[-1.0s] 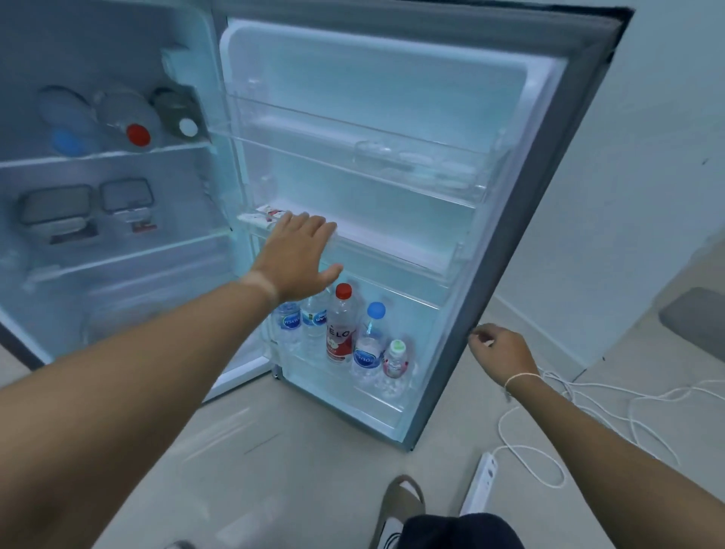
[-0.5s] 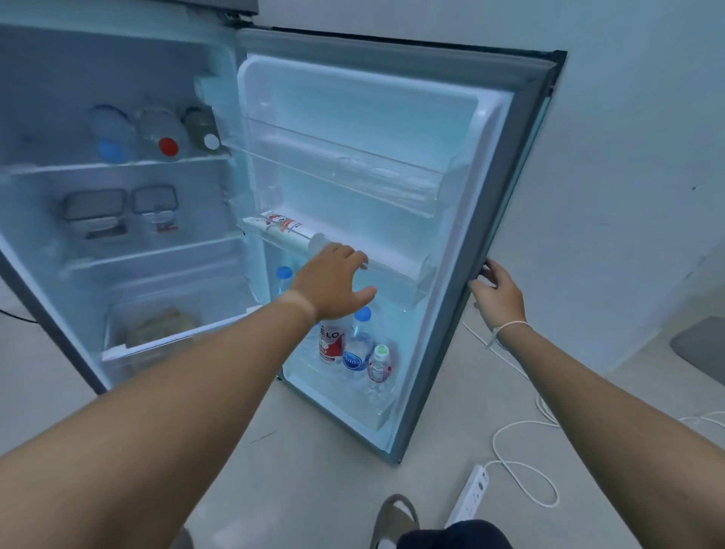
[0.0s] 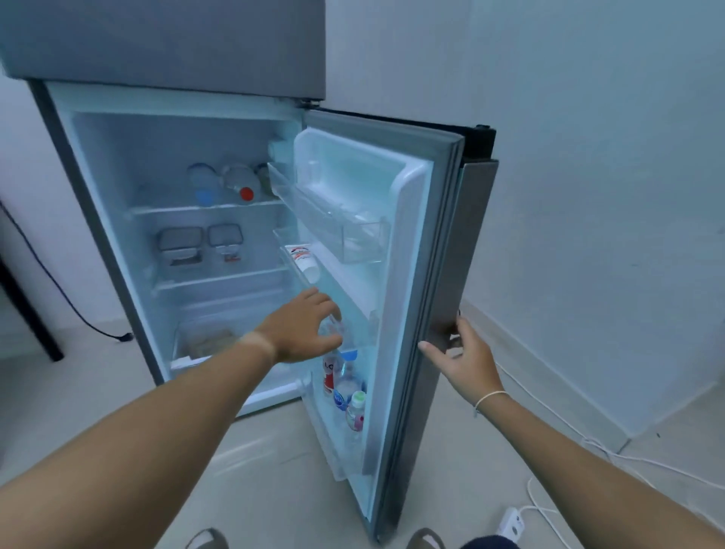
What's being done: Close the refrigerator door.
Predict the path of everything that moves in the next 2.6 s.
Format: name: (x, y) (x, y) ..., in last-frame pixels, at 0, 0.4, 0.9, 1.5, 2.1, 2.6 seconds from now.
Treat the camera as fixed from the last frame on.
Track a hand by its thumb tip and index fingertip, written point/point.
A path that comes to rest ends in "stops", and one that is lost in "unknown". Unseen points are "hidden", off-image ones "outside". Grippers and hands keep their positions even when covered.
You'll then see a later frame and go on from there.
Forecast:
gray lower refrigerator door: (374, 294) (293, 325) (227, 291) (218, 256) (225, 241) (228, 240)
left hand: (342, 335)/(337, 322) (239, 333)/(239, 313) (72, 176)/(104, 207) outside/(32, 174) (28, 153)/(45, 169) (61, 152)/(70, 169)
right hand: (420, 343)/(432, 322) (313, 343)/(324, 315) (206, 205)/(207, 159) (173, 154)/(180, 120) (160, 157)/(175, 121) (160, 153)/(177, 119)

